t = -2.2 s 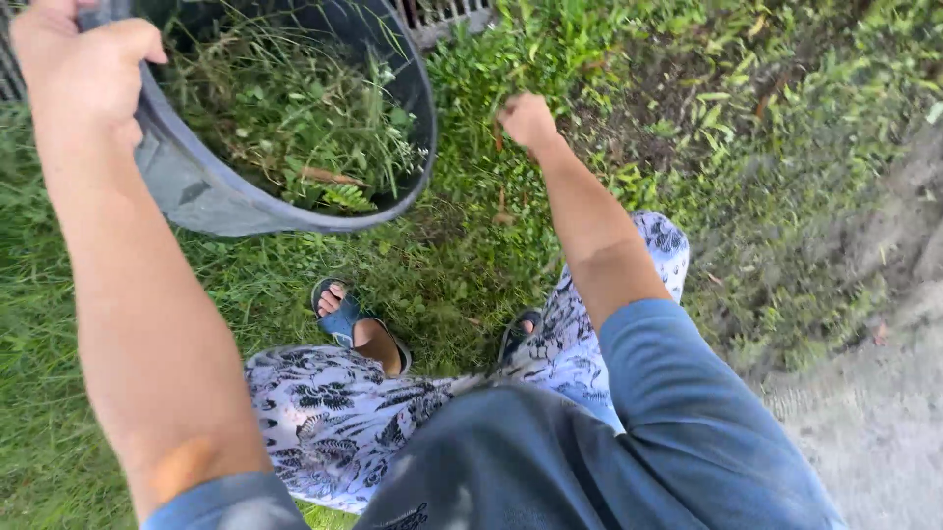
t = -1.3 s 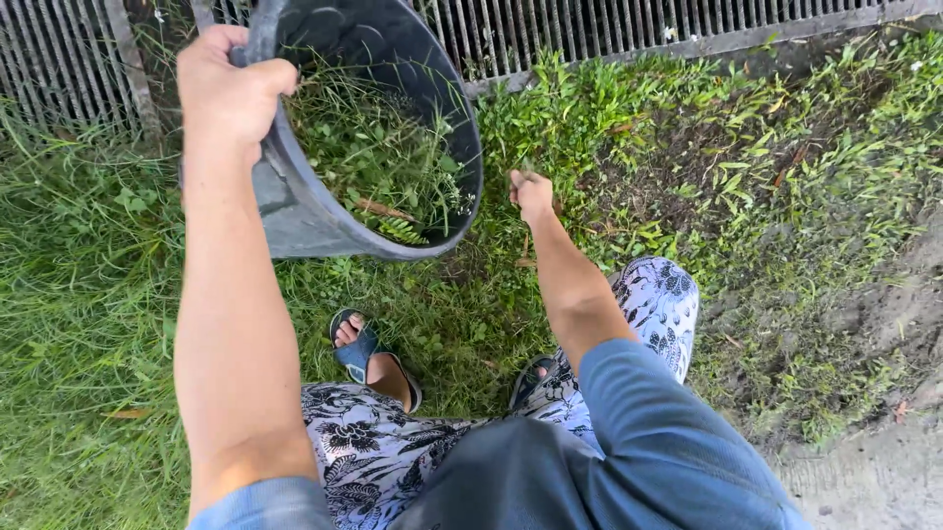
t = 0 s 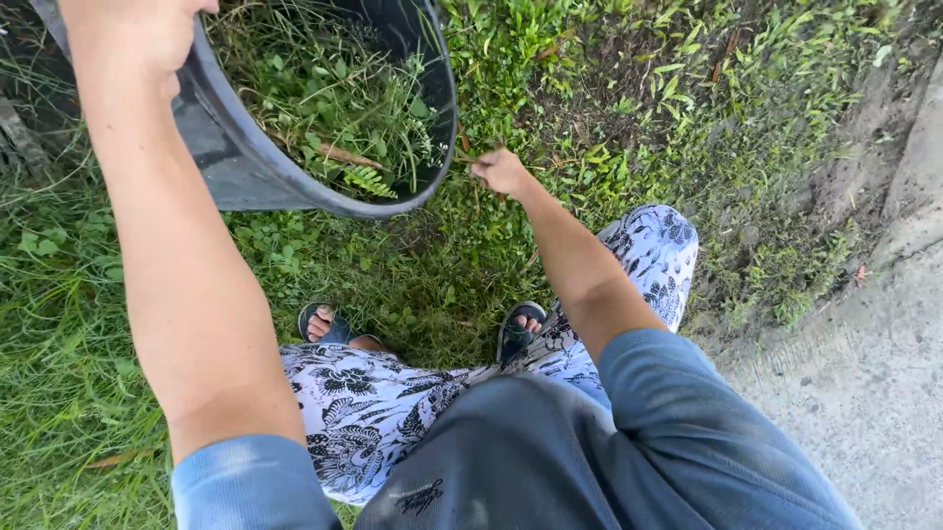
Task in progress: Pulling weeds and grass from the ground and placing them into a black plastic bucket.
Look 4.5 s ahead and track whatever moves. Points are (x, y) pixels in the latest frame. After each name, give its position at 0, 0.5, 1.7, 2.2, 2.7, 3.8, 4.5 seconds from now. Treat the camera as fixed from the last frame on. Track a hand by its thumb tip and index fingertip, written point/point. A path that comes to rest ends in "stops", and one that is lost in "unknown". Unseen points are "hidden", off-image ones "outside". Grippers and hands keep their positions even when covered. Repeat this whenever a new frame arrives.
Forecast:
black plastic bucket: (302, 96) (312, 103) (287, 100) hidden hidden outside (783, 127)
small handful of weed stems: (471, 159) (457, 174) hidden hidden hidden hidden hidden
left hand: outside/(182, 14) outside/(160, 38) (102, 80)/(95, 100) unknown
right hand: (472, 170)/(472, 177) (451, 181)/(452, 175) unknown

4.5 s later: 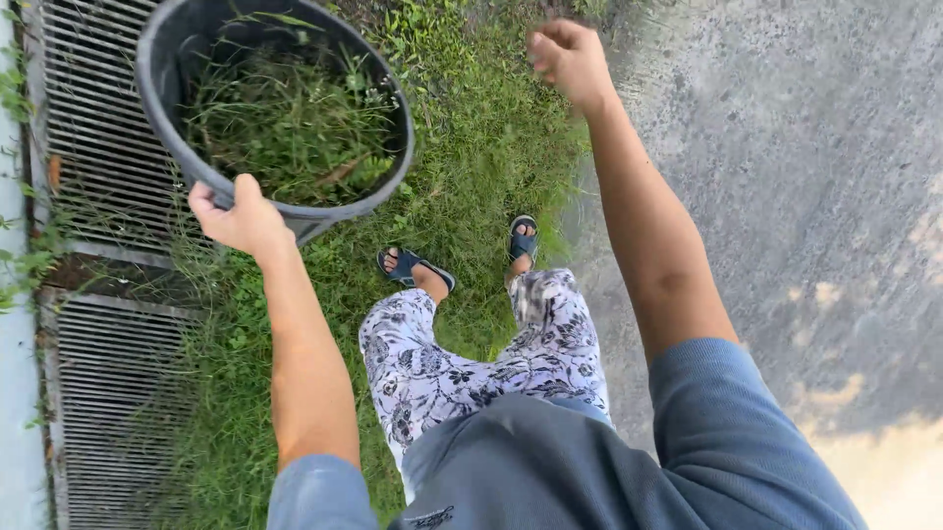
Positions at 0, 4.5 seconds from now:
right hand: (530, 38)/(527, 35) (438, 140)/(457, 129)

